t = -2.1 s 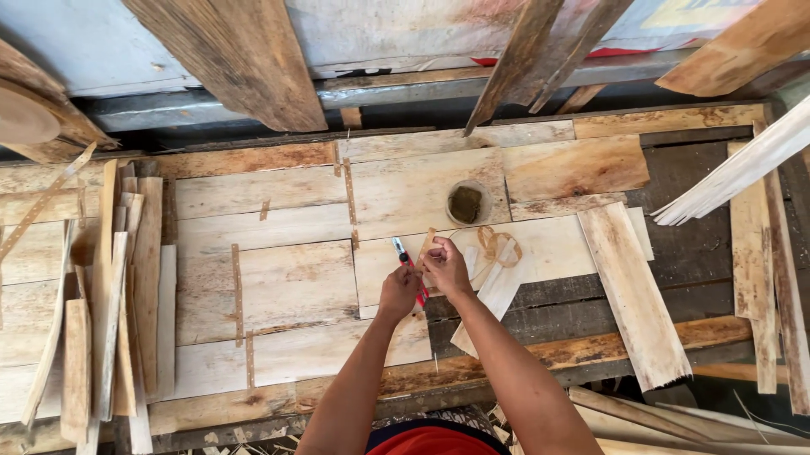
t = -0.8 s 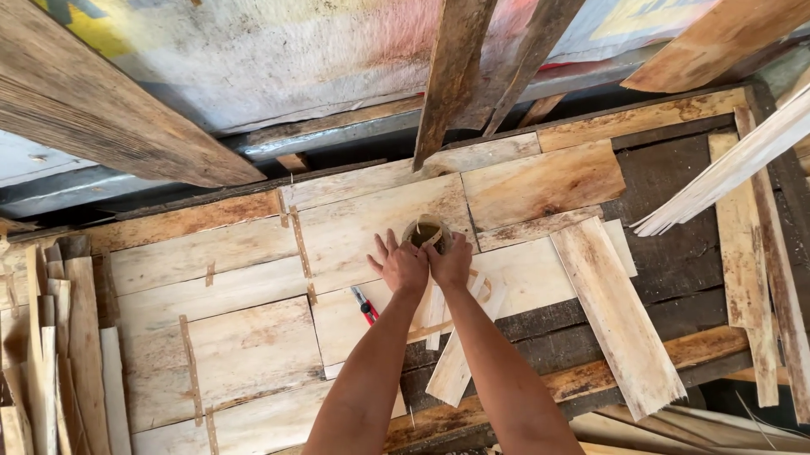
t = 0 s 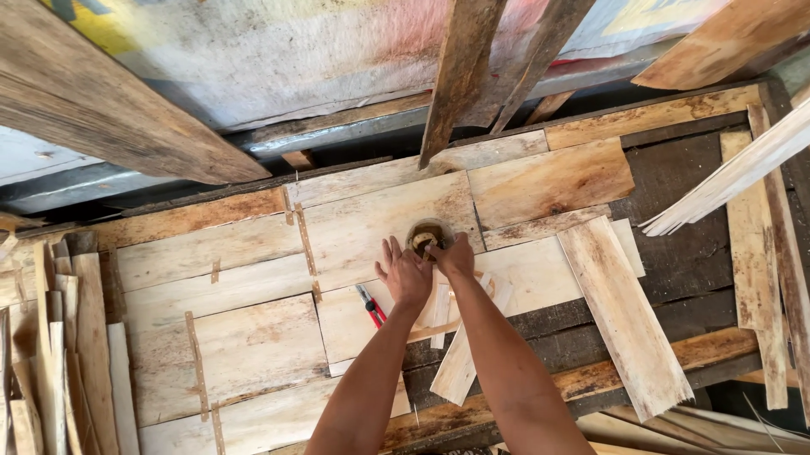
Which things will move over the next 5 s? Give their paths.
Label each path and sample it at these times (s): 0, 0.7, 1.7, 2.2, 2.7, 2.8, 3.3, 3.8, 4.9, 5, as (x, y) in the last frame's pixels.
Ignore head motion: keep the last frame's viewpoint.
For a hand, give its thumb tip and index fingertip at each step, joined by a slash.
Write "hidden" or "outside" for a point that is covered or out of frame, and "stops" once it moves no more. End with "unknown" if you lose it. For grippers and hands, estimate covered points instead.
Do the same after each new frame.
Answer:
short strip of brown paper tape: (427, 240) (416, 284) (398, 303) (358, 341) (348, 344) (350, 340) (348, 326) (345, 323) stops
left hand: (425, 263)/(419, 265) (402, 316)/(400, 321) (378, 341)/(377, 346) (354, 387)/(352, 397) (330, 335)/(328, 317) (340, 329)/(335, 302) (338, 317)/(339, 304) (334, 324)/(338, 304) stops
right hand: (425, 247)/(454, 238) (426, 245)/(451, 237) (416, 253)/(420, 257) (358, 291)/(364, 289) (351, 304)/(354, 301) (350, 303)/(355, 299) (340, 292)/(345, 291) (334, 284)/(340, 283) stops

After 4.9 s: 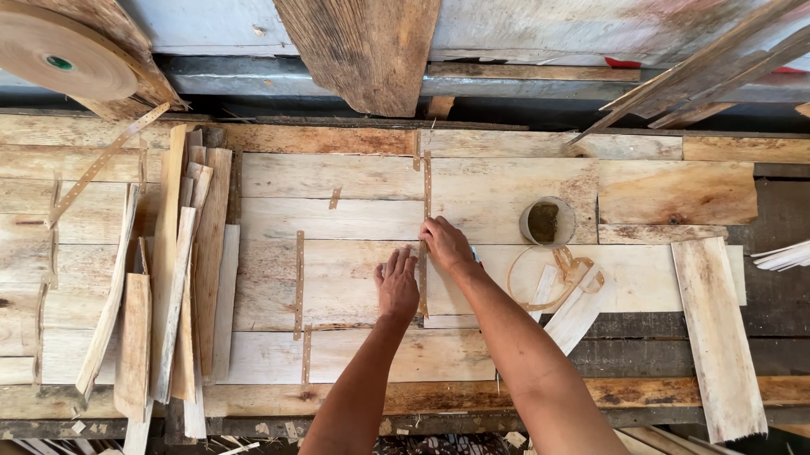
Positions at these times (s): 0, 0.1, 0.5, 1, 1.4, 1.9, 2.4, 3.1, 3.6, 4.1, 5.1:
left hand: (406, 278)/(414, 259) (406, 279)/(414, 259) (407, 277)/(414, 259) (408, 277)/(414, 258) (407, 278)/(414, 259) (408, 279)/(414, 259) (409, 277)/(413, 259) (407, 277)/(412, 258) (406, 277)/(411, 258) (401, 278)/(409, 265) (416, 312)/(415, 308)
right hand: (420, 235)/(425, 234) (421, 235)/(425, 233) (421, 234)/(426, 232) (420, 233)/(426, 230) (430, 229)/(437, 230) (418, 231)/(437, 234) (419, 230)/(437, 234) (417, 237)/(435, 235) (416, 243)/(434, 234) (417, 238)/(431, 233) (430, 252)/(432, 248)

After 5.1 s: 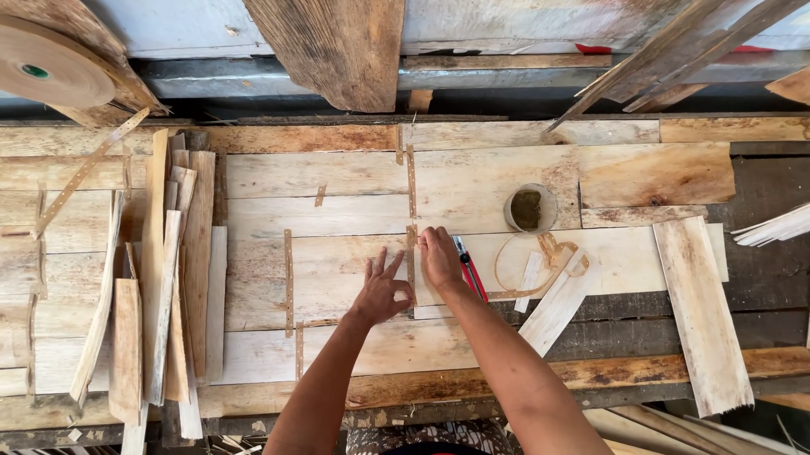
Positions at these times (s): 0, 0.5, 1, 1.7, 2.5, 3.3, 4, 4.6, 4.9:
right hand: (422, 245)/(424, 241) (419, 243)/(426, 243) (417, 234)/(427, 240) (405, 224)/(428, 238) (404, 236)/(429, 238) (409, 253)/(428, 239) (411, 266)/(426, 247) (414, 281)/(425, 253) (412, 285)/(424, 254)

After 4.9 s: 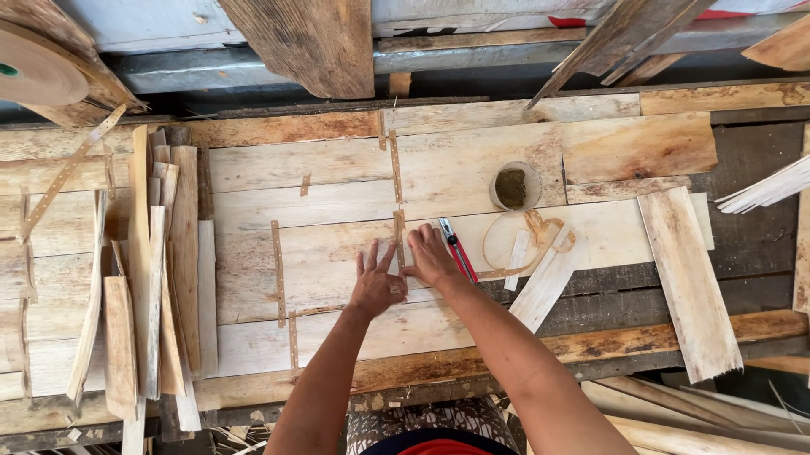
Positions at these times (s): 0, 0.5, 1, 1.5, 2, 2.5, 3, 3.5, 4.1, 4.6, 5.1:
left hand: (404, 301)/(404, 293) (389, 276)/(397, 247) (395, 271)/(394, 244) (392, 272)/(395, 255) (391, 272)/(396, 256) (394, 274)/(396, 253) (390, 252)/(391, 248) (386, 238)/(371, 234) (395, 240)/(362, 206) (398, 237)/(364, 198) (387, 245)/(365, 214)
right hand: (402, 277)/(412, 245) (403, 270)/(411, 243) (391, 232)/(413, 231) (388, 234)/(416, 236) (387, 230)/(416, 235) (383, 219)/(414, 237) (384, 226)/(414, 235) (380, 223)/(408, 233) (384, 225)/(409, 226) (393, 222)/(415, 228) (406, 217)/(408, 216)

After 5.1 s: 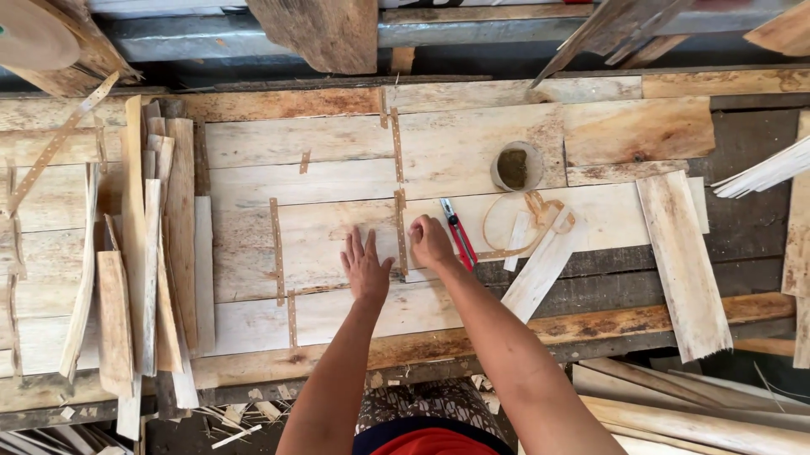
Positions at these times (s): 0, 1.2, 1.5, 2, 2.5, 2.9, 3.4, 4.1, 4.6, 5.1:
clear plastic cup with dark sponge: (516, 167) (476, 187) (479, 197) stops
left hand: (393, 259)/(371, 227) (389, 249)/(374, 227) (381, 256)/(374, 226) (380, 268)/(375, 228) (380, 278)/(395, 248) (394, 287)/(405, 270) (404, 302)/(407, 286) (402, 303)/(404, 285) (402, 301)/(406, 277) (399, 302)/(412, 273)
right hand: (413, 230)/(414, 229) (457, 208)/(473, 194) (443, 209)/(466, 194) (445, 221)/(450, 202) (426, 294)/(421, 284) (426, 294)/(428, 276) (441, 286)/(454, 267) (440, 292)/(459, 261) stops

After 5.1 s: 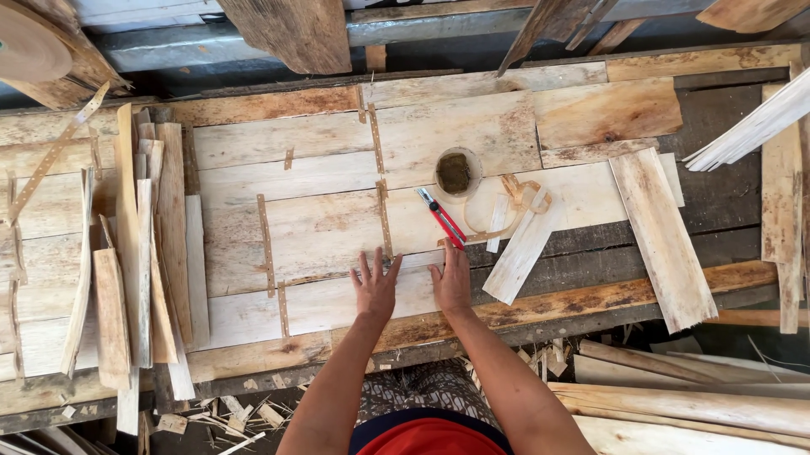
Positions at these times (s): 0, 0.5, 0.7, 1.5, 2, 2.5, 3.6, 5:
left hand: (390, 282)/(400, 254) (374, 291)/(403, 261) (378, 290)/(403, 261) (385, 291)/(400, 262) stops
right hand: (429, 266)/(448, 236) (428, 266)/(449, 235) (428, 269)/(449, 238) (409, 266)/(418, 233) (394, 255)/(398, 223) (403, 260)/(400, 235) (404, 268)/(404, 252) (392, 257)/(413, 232)

